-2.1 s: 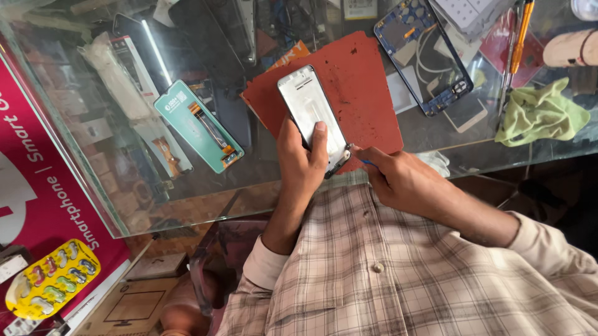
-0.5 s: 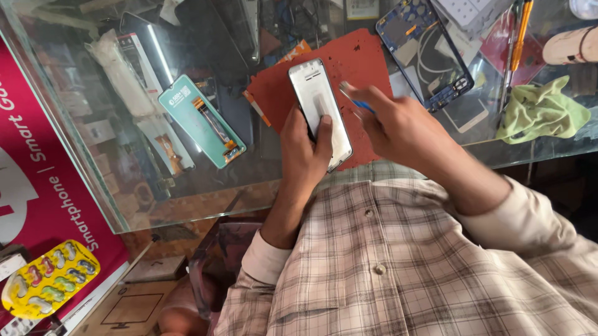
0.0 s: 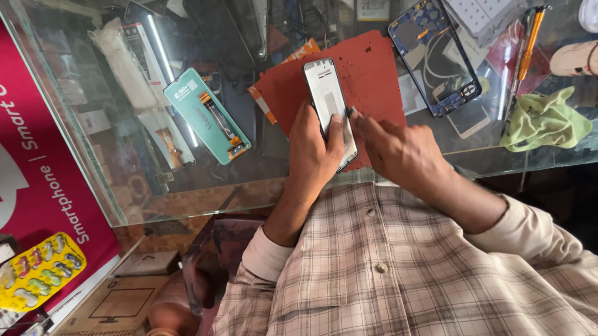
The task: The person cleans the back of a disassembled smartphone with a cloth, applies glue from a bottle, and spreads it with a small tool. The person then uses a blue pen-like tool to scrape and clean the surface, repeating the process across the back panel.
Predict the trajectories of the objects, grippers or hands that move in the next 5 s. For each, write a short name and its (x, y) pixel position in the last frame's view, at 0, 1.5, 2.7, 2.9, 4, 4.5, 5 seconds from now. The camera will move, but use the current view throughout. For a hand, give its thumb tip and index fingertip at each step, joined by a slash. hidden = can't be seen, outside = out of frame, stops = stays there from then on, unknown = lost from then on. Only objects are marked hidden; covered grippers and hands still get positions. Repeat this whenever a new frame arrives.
disassembled smartphone body: (330, 110) (327, 132) (338, 108) (326, 115) (330, 121) (323, 119) (328, 128)
blue-handled brush tool: (368, 125) (373, 114) (381, 182) (479, 94) (395, 149) (380, 120) (317, 89)
left hand: (336, 118)/(329, 109) (316, 105)/(307, 100) (313, 96)/(299, 81) (312, 96)/(300, 85) (318, 112)/(296, 114) (312, 100)/(291, 92) (308, 98)/(291, 90)
right hand: (364, 136)/(354, 115) (369, 119)/(357, 93) (388, 191)/(379, 173) (468, 129)/(477, 89) (377, 144)/(379, 134) (354, 121)/(355, 110) (295, 93)/(292, 79)

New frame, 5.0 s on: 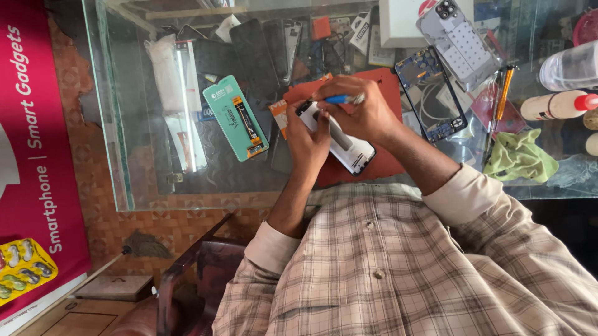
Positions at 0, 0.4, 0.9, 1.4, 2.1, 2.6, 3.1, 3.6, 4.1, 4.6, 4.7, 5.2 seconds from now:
disassembled smartphone body: (338, 140) (335, 130) (335, 130) (335, 130) (327, 124) (337, 122) (342, 120) (326, 118) (270, 85) (251, 69) (246, 68) (293, 103)
blue-handled brush tool: (337, 99) (357, 101) (380, 120) (391, 179) (409, 146) (384, 119) (381, 174) (420, 168) (496, 147) (537, 119) (539, 117) (522, 120)
left hand: (324, 111)/(310, 104) (325, 108)/(310, 100) (324, 109)/(310, 101) (323, 117)/(304, 109) (323, 136)/(296, 127) (336, 146)/(326, 133) (342, 141)/(332, 128) (323, 137)/(315, 127) (275, 114)/(266, 100) (260, 105)/(246, 85) (256, 105)/(242, 85) (291, 134)/(283, 118)
right hand: (318, 100)/(318, 88) (336, 110)/(340, 103) (360, 128)/(362, 120) (372, 174)/(371, 165) (391, 142)/(394, 131) (367, 122)/(370, 116) (362, 168)/(363, 158) (403, 164)/(406, 160) (489, 143)/(487, 136) (540, 139)/(532, 121) (547, 141)/(538, 120) (500, 130)/(510, 120)

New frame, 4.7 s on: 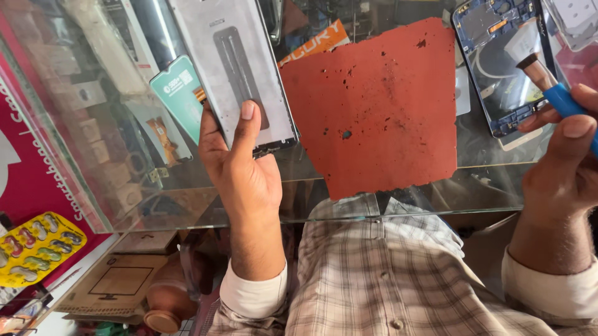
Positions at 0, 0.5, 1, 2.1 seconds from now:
disassembled smartphone body: (235, 67) (291, 100) (328, 131) (340, 115)
blue-handled brush tool: (569, 107) (549, 111) (489, 98) (517, 109)
left hand: (248, 108)/(232, 85) (290, 133)/(281, 116) (322, 157)/(326, 134) (326, 152)/(314, 133)
right hand: (577, 134)/(567, 109) (523, 121)/(535, 111) (443, 137)/(469, 99) (348, 149)/(331, 131)

